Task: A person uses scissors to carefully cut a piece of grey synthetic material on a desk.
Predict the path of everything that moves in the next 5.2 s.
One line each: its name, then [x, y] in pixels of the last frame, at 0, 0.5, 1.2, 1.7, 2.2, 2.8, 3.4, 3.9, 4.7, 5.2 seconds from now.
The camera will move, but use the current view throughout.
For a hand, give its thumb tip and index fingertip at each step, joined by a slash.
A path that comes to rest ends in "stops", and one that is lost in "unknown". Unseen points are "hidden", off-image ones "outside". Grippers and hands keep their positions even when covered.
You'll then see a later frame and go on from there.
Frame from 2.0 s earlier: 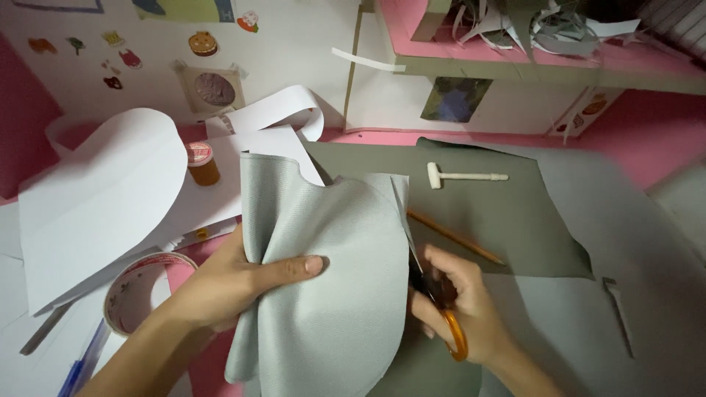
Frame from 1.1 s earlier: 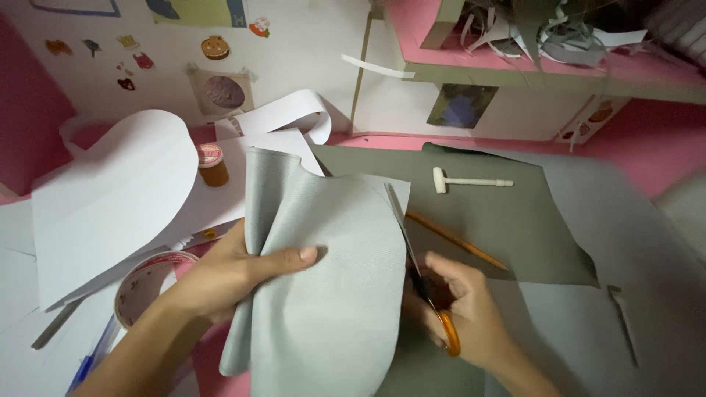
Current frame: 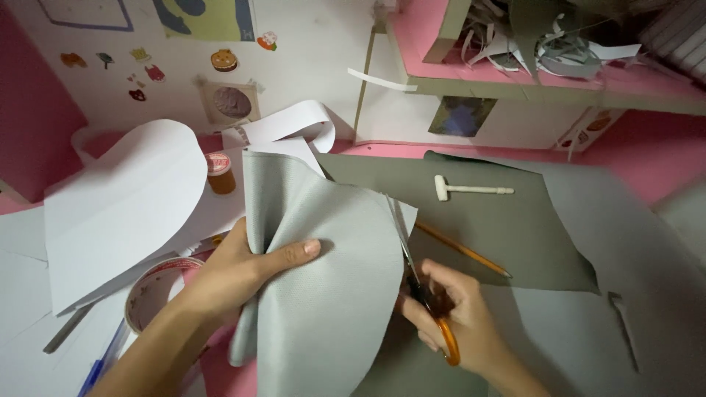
light grey synthetic leather piece: [324, 280] [311, 279] [312, 283] [306, 284] [313, 289] [305, 289] [308, 281] [308, 280] [313, 281] [310, 276]
left hand: [320, 245]/[309, 215] [310, 244]/[308, 216] [314, 255]/[311, 219] [311, 255]/[311, 224] [320, 268]/[323, 233] [315, 264]/[319, 234] [313, 241]/[309, 238] [319, 250]/[316, 239] [319, 247]/[312, 231] [317, 245]/[312, 229]
right hand: [400, 302]/[434, 313] [388, 301]/[413, 316] [392, 301]/[428, 310] [389, 304]/[413, 317] [393, 310]/[410, 320] [392, 307]/[407, 317] [394, 310]/[422, 321] [391, 310]/[400, 316] [391, 307]/[429, 320] [392, 304]/[428, 316]

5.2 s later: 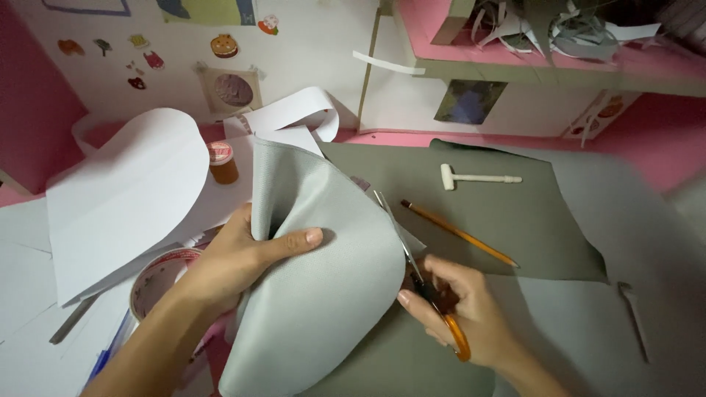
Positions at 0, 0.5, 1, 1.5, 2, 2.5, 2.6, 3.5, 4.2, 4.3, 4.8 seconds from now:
light grey synthetic leather piece: [316, 267] [305, 268] [305, 272] [309, 278] [316, 271] [322, 278] [320, 275] [329, 275] [323, 278] stops
orange-handled scissors: [419, 280] [417, 282] [425, 295] [421, 293] [431, 284] [433, 287] [430, 284] [424, 293] [419, 292] stops
left hand: [323, 235]/[317, 219] [317, 233]/[312, 221] [319, 246]/[316, 224] [324, 252]/[314, 228] [322, 238]/[301, 244] [334, 262]/[327, 244] [331, 257]/[324, 254] [330, 257]/[325, 248] [325, 256]/[316, 247] [323, 257]/[320, 245] [325, 258]/[313, 248]
right hand: [398, 295]/[435, 306] [402, 296]/[411, 306] [403, 313]/[408, 311] [400, 314]/[415, 316] [409, 299]/[415, 304] [411, 305]/[412, 301] [412, 304]/[412, 299] [415, 312]/[433, 316] [405, 310]/[415, 311] [416, 310]/[437, 312] [421, 309]/[424, 310]

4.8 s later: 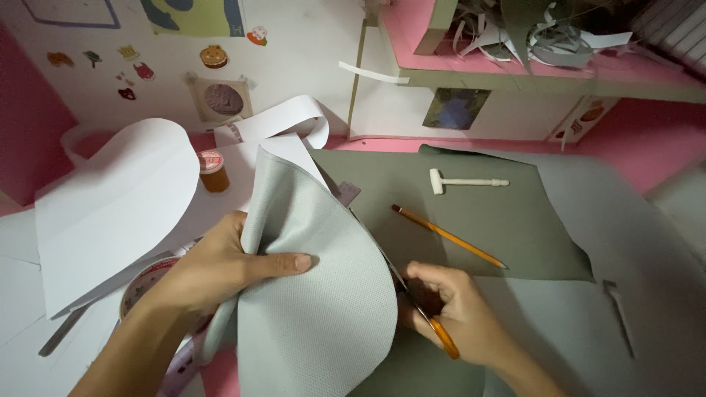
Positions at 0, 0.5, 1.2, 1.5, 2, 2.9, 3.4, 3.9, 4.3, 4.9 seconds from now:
left hand: [313, 262]/[302, 253] [313, 268]/[299, 264] [319, 276]/[310, 269] [316, 276]/[310, 268] [320, 245]/[298, 269] [327, 255]/[316, 267] [326, 254]/[320, 262] [325, 256]/[319, 259] [323, 255]/[312, 262] [323, 256]/[307, 247]
right hand: [411, 311]/[413, 312] [392, 311]/[411, 317] [405, 313]/[402, 312] [395, 315]/[404, 311] [389, 310]/[404, 312] [398, 310]/[405, 316] [380, 316]/[390, 315] [400, 309]/[416, 314] [388, 312]/[415, 316] [391, 311]/[390, 316]

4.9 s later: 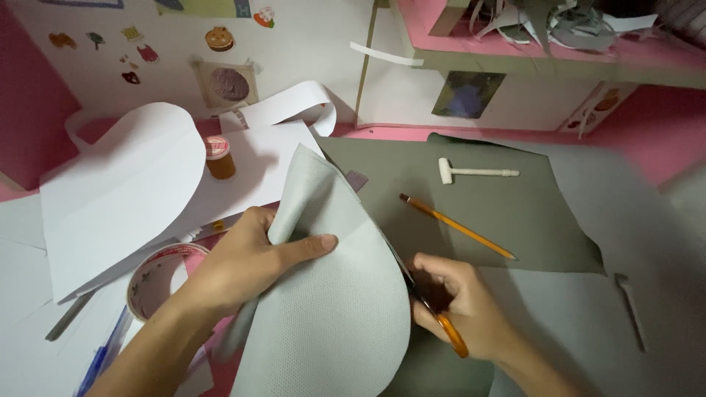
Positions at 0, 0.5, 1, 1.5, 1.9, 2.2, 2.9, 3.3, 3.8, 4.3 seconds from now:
light grey synthetic leather piece: [325, 279] [326, 277] [326, 278] [340, 286] [337, 285] [336, 284] [337, 283] [336, 281] [328, 281] [326, 280]
left hand: [336, 242]/[318, 234] [332, 240]/[319, 237] [337, 239]/[318, 230] [349, 254]/[339, 264] [344, 251]/[332, 264] [344, 250]/[336, 260] [351, 247]/[336, 265] [347, 241]/[339, 259] [341, 241]/[331, 261] [340, 240]/[333, 254]
right hand: [403, 300]/[401, 304] [406, 301]/[393, 291] [402, 302]/[432, 305] [399, 292]/[404, 300] [400, 299]/[409, 305] [408, 296]/[404, 303] [401, 297]/[404, 305] [403, 303]/[406, 304] [404, 299]/[411, 307] [410, 299]/[413, 304]

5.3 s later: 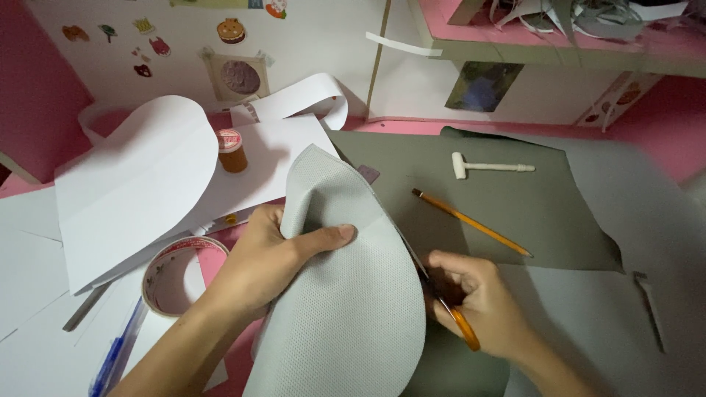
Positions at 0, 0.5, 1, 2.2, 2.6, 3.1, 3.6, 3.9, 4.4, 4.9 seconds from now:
light grey synthetic leather piece: [340, 276] [338, 274] [334, 276] [343, 287] [346, 291] [344, 290] [342, 288] [341, 287] [349, 292] [346, 295]
left hand: [352, 232]/[345, 244] [355, 226]/[346, 232] [327, 226]/[333, 220] [354, 234]/[342, 235] [360, 243]/[348, 245] [360, 242]/[350, 239] [350, 228]/[345, 236] [346, 218]/[297, 249] [359, 235]/[317, 255] [359, 244]/[342, 250]
right hand: [420, 299]/[404, 288] [433, 299]/[422, 284] [412, 300]/[431, 304] [411, 298]/[423, 309] [412, 296]/[416, 303] [420, 299]/[417, 300] [416, 303]/[429, 306] [418, 304]/[430, 311] [412, 307]/[410, 304] [420, 299]/[419, 307]

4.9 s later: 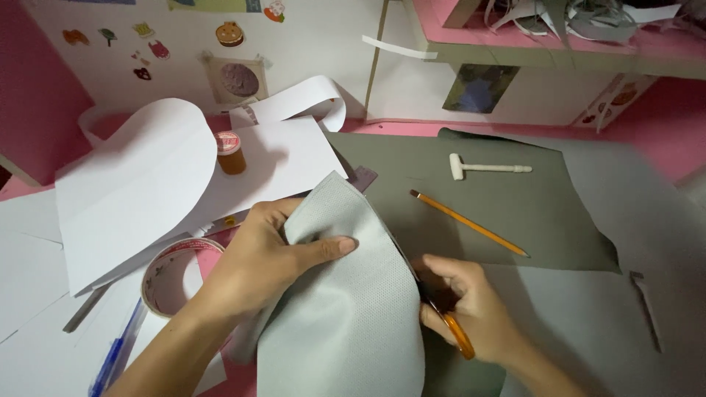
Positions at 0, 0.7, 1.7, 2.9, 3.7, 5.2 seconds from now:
light grey synthetic leather piece: [342, 293] [340, 294] [344, 297] [342, 301] [346, 307] [348, 315]
left hand: [354, 243]/[338, 249] [351, 226]/[343, 240] [352, 227]/[356, 221] [346, 215]/[335, 249] [361, 232]/[324, 272] [373, 248]/[361, 286]
right hand: [415, 298]/[414, 306] [410, 303]/[409, 301] [403, 303]/[403, 301] [413, 305]/[392, 293] [396, 298]/[392, 295] [402, 299]/[407, 301]

